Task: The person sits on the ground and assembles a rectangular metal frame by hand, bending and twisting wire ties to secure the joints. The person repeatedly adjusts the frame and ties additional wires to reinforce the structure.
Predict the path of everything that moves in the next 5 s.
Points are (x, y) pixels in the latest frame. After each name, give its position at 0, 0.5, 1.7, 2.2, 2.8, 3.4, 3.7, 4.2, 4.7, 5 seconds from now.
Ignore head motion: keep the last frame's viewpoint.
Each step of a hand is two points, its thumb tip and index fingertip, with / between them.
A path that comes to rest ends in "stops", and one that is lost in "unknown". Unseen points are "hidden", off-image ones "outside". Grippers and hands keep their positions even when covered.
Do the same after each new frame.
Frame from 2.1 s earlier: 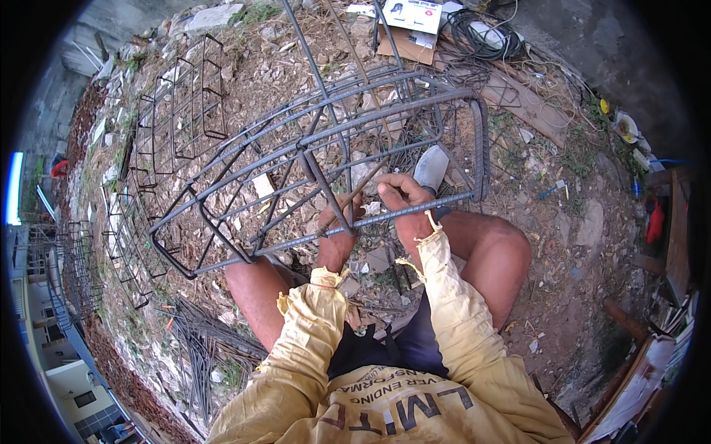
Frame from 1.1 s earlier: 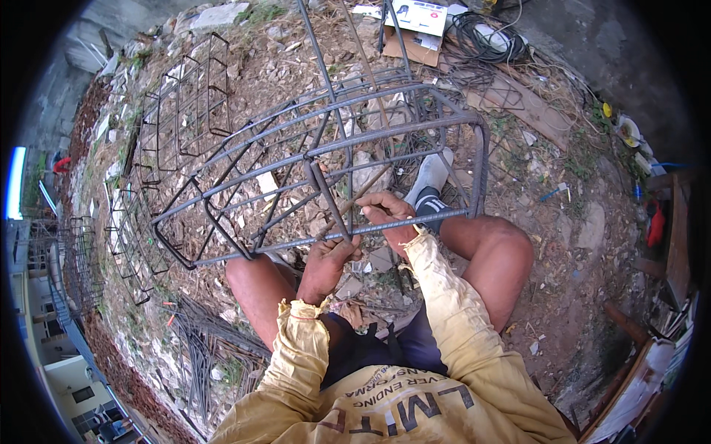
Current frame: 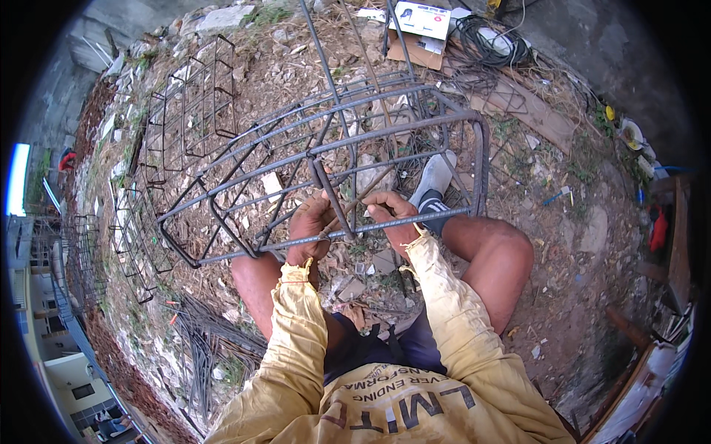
left hand: (324, 194)/(331, 194) (332, 197)/(333, 187) (352, 215)/(350, 210) (348, 224)/(344, 204) (342, 197)/(348, 191) (349, 194)/(354, 194) (346, 194)/(349, 192) (349, 196)/(351, 193) (341, 194)/(344, 197) (344, 211)/(347, 207)
right hand: (372, 208)/(367, 203) (371, 208)/(367, 203) (370, 199)/(369, 191) (369, 197)/(368, 190) (368, 192)/(370, 185) (366, 188)/(369, 182) (367, 188)/(371, 182) (368, 182)/(370, 177) (373, 180)/(380, 176) (370, 182)/(377, 178)

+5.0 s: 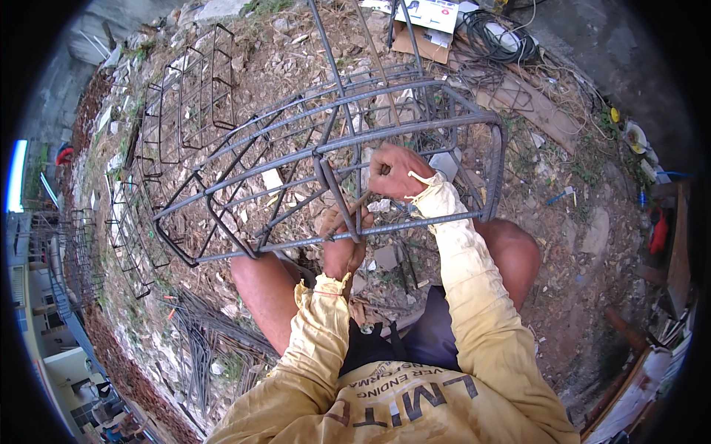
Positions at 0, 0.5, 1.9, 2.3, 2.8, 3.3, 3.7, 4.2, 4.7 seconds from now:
thin tie wire: (367, 193) (356, 189) (363, 190) (373, 194) (366, 220) (362, 215) (369, 207) (367, 196) (367, 195)
left hand: (348, 208)/(350, 205) (326, 215)/(330, 209) (350, 194)/(351, 188) (364, 207)/(369, 193) (367, 231)/(374, 223) (346, 231)/(345, 224) (337, 226)/(338, 218) (348, 234)/(346, 219) (348, 228)/(346, 211)
right hand: (375, 180)/(383, 175) (358, 179)/(363, 174) (375, 186)/(367, 176) (384, 195)/(377, 192) (375, 216)/(377, 210) (376, 213)/(378, 209) (375, 208)/(380, 197) (376, 200)/(378, 184) (376, 198)/(377, 184)

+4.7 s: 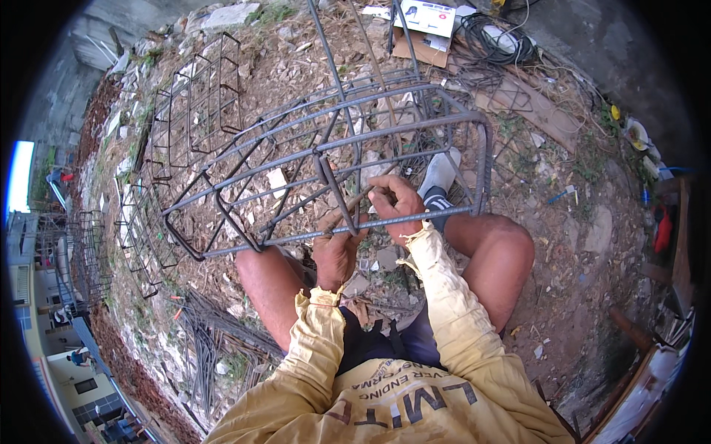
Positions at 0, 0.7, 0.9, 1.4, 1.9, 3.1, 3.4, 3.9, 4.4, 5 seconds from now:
thin tie wire: (366, 193) (360, 204) (355, 209) (356, 213) (362, 200) (367, 202) (369, 200) (371, 197) (370, 203) (370, 197)
left hand: (347, 225)/(346, 209) (346, 215)/(362, 202) (341, 210)/(357, 199) (343, 210)/(360, 198) (344, 200)/(360, 198) (354, 209)/(378, 198) (356, 205)/(376, 195) (351, 204)/(367, 200) (364, 190)/(375, 200) (365, 195)/(374, 197)
right hand: (374, 196)/(375, 183) (369, 220)/(367, 198) (368, 225)/(361, 208) (367, 226)/(362, 212) (370, 196)/(372, 187) (376, 200)/(379, 194) (377, 197)/(380, 190) (378, 190)/(381, 188) (377, 199)/(377, 206) (374, 195)/(376, 205)

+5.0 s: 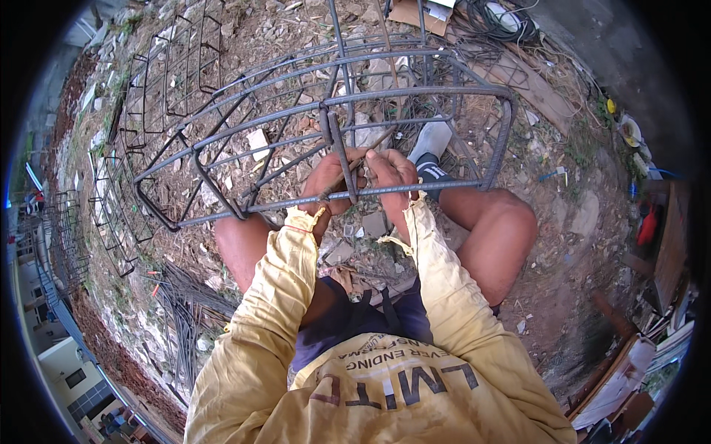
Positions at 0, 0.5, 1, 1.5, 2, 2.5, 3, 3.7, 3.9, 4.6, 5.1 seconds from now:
rectangular rebar cage frame: (331, 133) (337, 135) (331, 137) (320, 128) (310, 111) (273, 26) (260, 32) (271, 23) (272, 18) (274, 5) (277, 3)
metal pliers: hidden hidden hidden (420, 177) (437, 156) (423, 122) (420, 79) (379, 66) (374, 64) (362, 58) (358, 55)
left hand: (359, 156)/(368, 159) (351, 150)/(356, 165) (358, 226)/(358, 232) (345, 214)/(323, 167) (345, 172)/(340, 143) (318, 61)/(302, 48) (322, 66)/(305, 53) (325, 55)/(304, 45) (321, 48)/(302, 40) (311, 27)/(295, 20) (311, 20)/(292, 16)
right hand: (371, 156)/(371, 167) (391, 215)/(395, 216) (381, 219)/(386, 220) (412, 179)/(413, 180) (423, 165)/(421, 159) (408, 131)/(398, 98) (397, 93)/(376, 76) (384, 84)/(410, 91) (381, 83)/(398, 84) (378, 87)/(398, 75) (382, 78)/(390, 72)

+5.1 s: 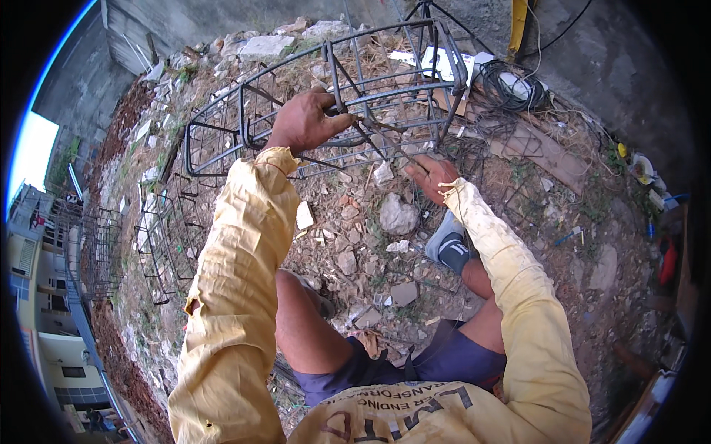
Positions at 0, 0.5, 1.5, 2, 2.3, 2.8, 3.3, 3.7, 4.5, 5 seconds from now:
rectangular rebar cage frame: (325, 104) (320, 105) (315, 107) (315, 108) (320, 104) (315, 106) (322, 121) (324, 142) (338, 206) (344, 205)
metal pliers: (389, 147) (386, 154) (408, 139) (409, 152) (407, 135) (406, 137) (416, 182) (413, 189) (426, 248) (425, 260)
left hand: (350, 121)/(337, 114) (348, 120)/(332, 115) (355, 112)/(345, 104) (357, 115)/(345, 108) (360, 111)/(345, 105) (356, 120)/(342, 110) (364, 152)/(351, 138) (365, 179)/(353, 165) (377, 257)/(365, 233) (379, 257)/(369, 233)
right hand: (407, 167)/(415, 160) (394, 173)/(398, 188) (431, 151)/(437, 165) (423, 147)/(422, 179) (420, 161)/(446, 140) (425, 143)/(433, 159) (430, 170)/(430, 195) (437, 213)/(447, 175) (437, 264)/(446, 254) (431, 279)/(443, 259)

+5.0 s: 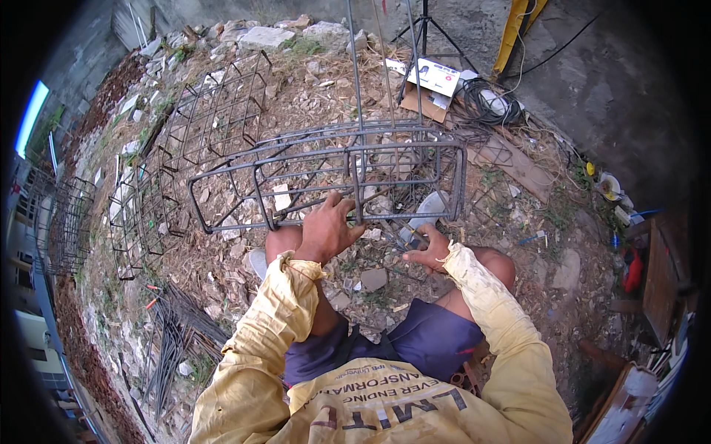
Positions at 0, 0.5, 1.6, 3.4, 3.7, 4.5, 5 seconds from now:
rectangular rebar cage frame: (331, 178) (331, 178) (331, 178) (331, 178) (331, 178) (341, 170) (319, 197)
metal pliers: (400, 236) (406, 244) (421, 266) hidden (432, 297) (455, 101) (433, 77)
left hand: (360, 226)/(352, 204) (386, 261)/(373, 250) (401, 231)/(415, 245) (427, 313)/(421, 292) (437, 261)/(428, 243) (278, 144)/(282, 156) (281, 174)/(280, 187)
right hand: (405, 252)/(416, 238) (412, 246)/(408, 252) (441, 277)/(435, 279) (488, 259)/(470, 271) (445, 266)/(429, 267) (447, 91)/(447, 101) (427, 55)/(422, 64)

